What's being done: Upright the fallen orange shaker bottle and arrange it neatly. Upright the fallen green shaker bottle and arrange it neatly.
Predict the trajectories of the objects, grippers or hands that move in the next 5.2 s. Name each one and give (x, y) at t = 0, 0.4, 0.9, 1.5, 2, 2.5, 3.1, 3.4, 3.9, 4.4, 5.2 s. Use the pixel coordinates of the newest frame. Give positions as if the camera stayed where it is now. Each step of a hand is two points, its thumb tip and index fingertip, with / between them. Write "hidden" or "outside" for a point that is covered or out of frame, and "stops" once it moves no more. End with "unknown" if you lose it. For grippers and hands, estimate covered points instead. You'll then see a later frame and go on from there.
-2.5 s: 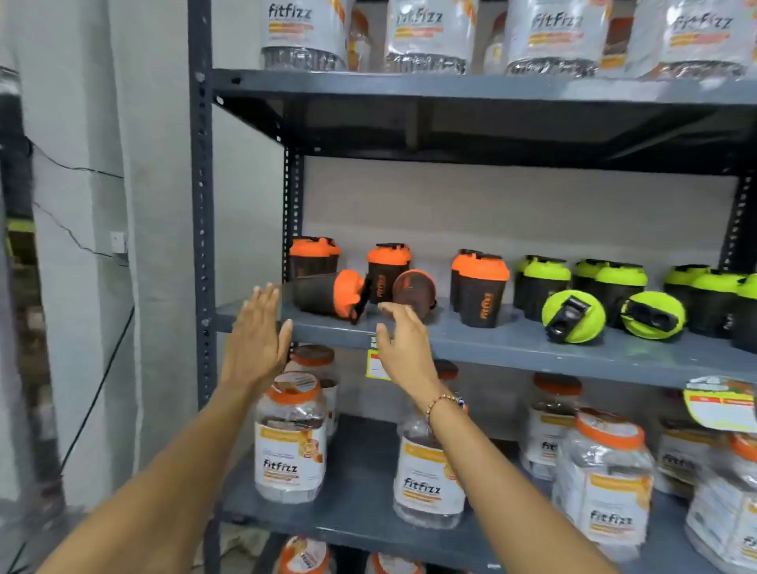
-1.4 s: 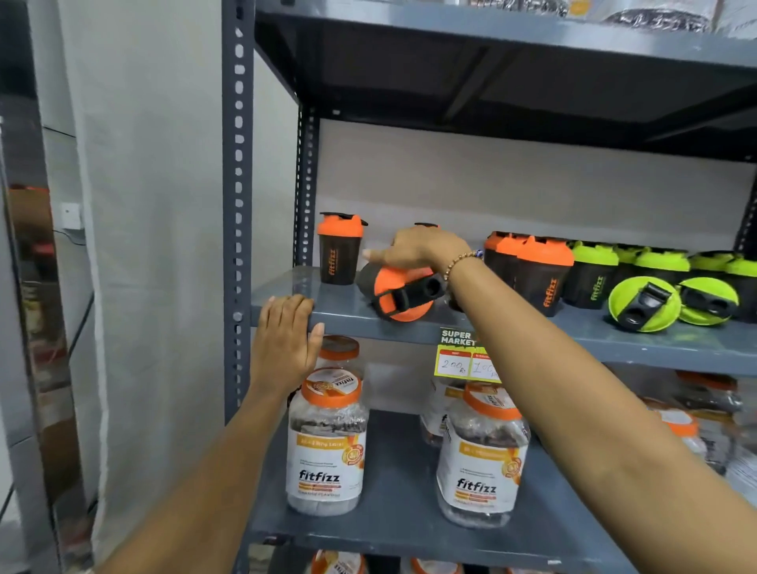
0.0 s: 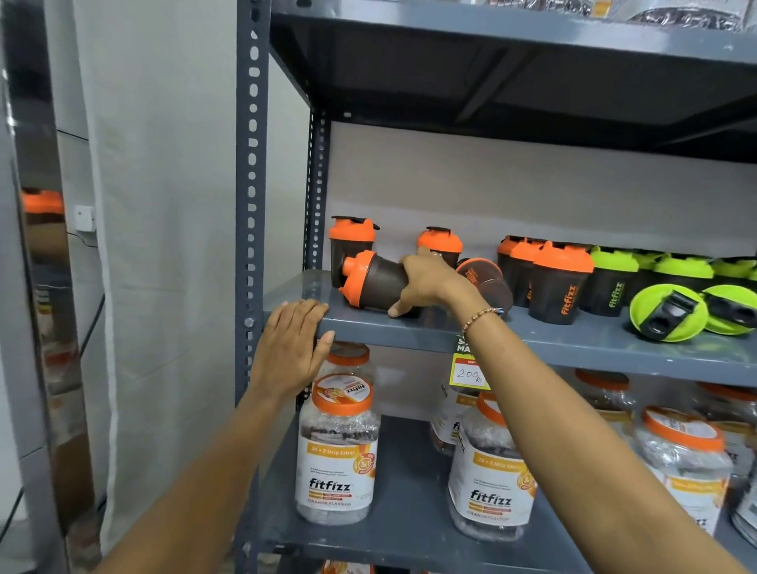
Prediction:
black shaker bottle with orange lid: (378, 282) (367, 260) (361, 262) stops
black shaker bottle with orange lid: (485, 285) (485, 285) (485, 285) (485, 285) (485, 285) (478, 282) (434, 270) stops
left hand: (327, 331)/(318, 313) (317, 329)/(304, 314) (318, 330)/(305, 314) (319, 331)/(305, 312) (399, 338)/(386, 314) (400, 335)/(383, 321) (398, 336)/(386, 318) (399, 337)/(385, 321) (446, 340)/(432, 326) (623, 364)/(594, 345) (619, 356)/(595, 343)
right hand: (389, 313)/(402, 279) (369, 276)/(367, 276) (347, 293)/(373, 276) (350, 301)/(369, 280) (499, 246)/(508, 278) (471, 269)/(482, 279) (421, 307)/(435, 285) (420, 311)/(434, 286) (538, 302)/(534, 297) outside/(750, 307) (656, 330)/(647, 284)

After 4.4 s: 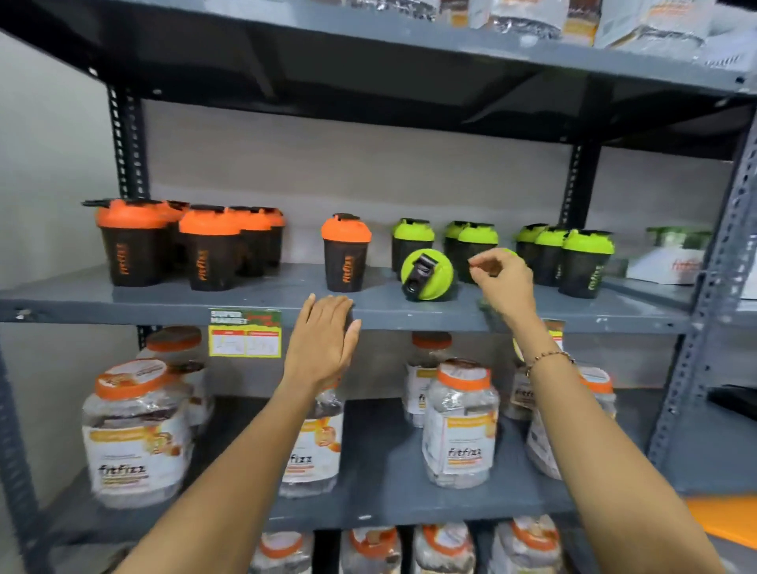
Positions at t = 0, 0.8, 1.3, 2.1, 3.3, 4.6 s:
black shaker bottle with green lid and raised loop: (427, 275) (417, 270) (418, 257) stops
left hand: (354, 321)/(348, 307) (369, 315)/(360, 306) (370, 317)/(362, 307) (403, 320)/(394, 304) (486, 319)/(468, 307) (488, 320)/(472, 311)
right hand: (476, 270)/(470, 263) (427, 291)/(421, 250) (425, 268)/(427, 257) (482, 244)/(472, 233) (515, 284)/(507, 243) (508, 272)/(505, 263)

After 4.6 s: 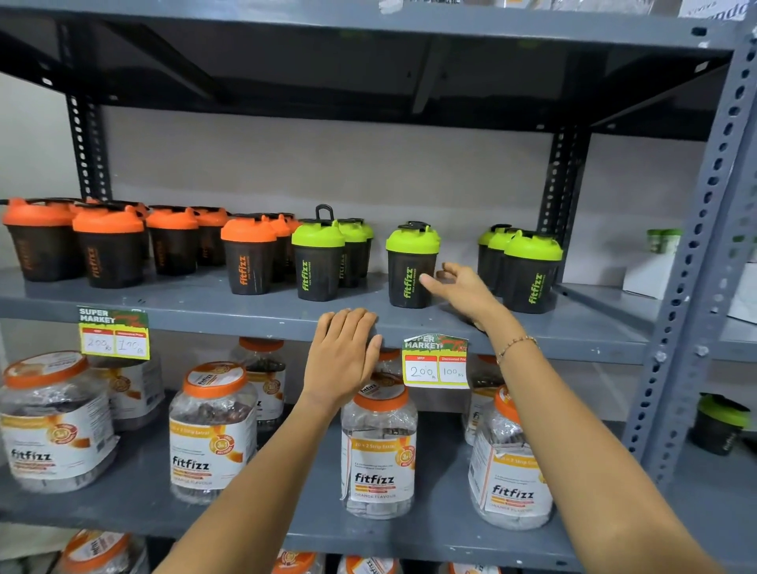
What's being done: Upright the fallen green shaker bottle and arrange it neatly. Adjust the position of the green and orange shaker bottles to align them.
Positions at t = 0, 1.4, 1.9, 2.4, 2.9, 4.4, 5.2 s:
black shaker bottle with green lid and raised loop: (317, 260) (317, 260) (317, 260) (317, 260) (317, 260) (332, 260) (333, 259)
black shaker bottle with green lid: (412, 267) (427, 267) stops
left hand: (377, 333)/(369, 322) (432, 293)/(400, 274) (431, 294)/(401, 275) (431, 293)/(401, 277) (267, 264)/(231, 244) (261, 286)/(231, 266) (261, 291)/(229, 268)
right hand: (419, 278)/(429, 269) (512, 302)/(555, 284) (510, 305)/(556, 287) (524, 311)/(568, 290) (344, 285)/(357, 275) (307, 288)/(350, 277) (312, 295)/(354, 279)

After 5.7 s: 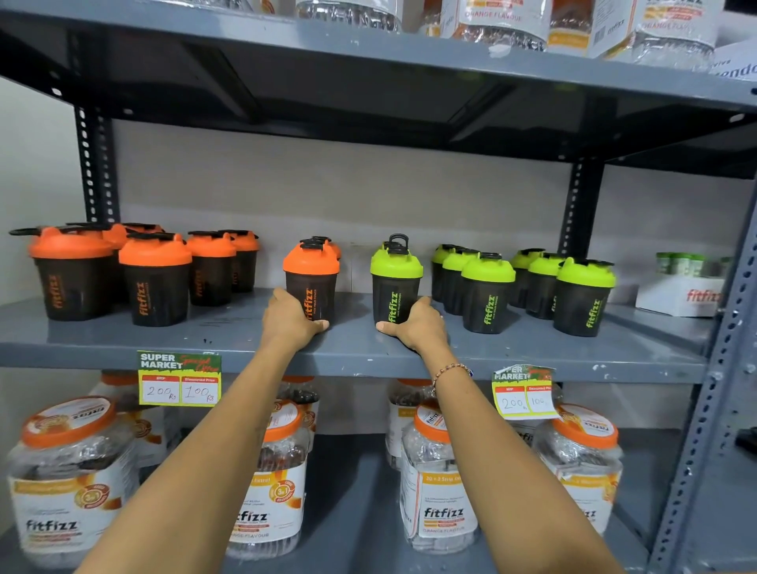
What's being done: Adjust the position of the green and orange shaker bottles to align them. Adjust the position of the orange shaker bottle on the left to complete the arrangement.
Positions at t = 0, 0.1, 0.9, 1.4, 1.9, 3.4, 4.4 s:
black shaker bottle with orange lid: (156, 279) (156, 279) (156, 279) (156, 279) (156, 279) (178, 278) (181, 277)
left hand: (329, 322)/(290, 299) (328, 322)/(289, 300) (325, 322)/(290, 302) (289, 312)/(244, 287) (49, 290)/outside (77, 314)/(37, 296) (67, 310)/(27, 294)
right hand: (377, 325)/(415, 309) (377, 325)/(415, 309) (375, 324)/(416, 309) (335, 324)/(339, 324) (125, 318)/(199, 298) (141, 314)/(201, 301) (145, 313)/(205, 303)

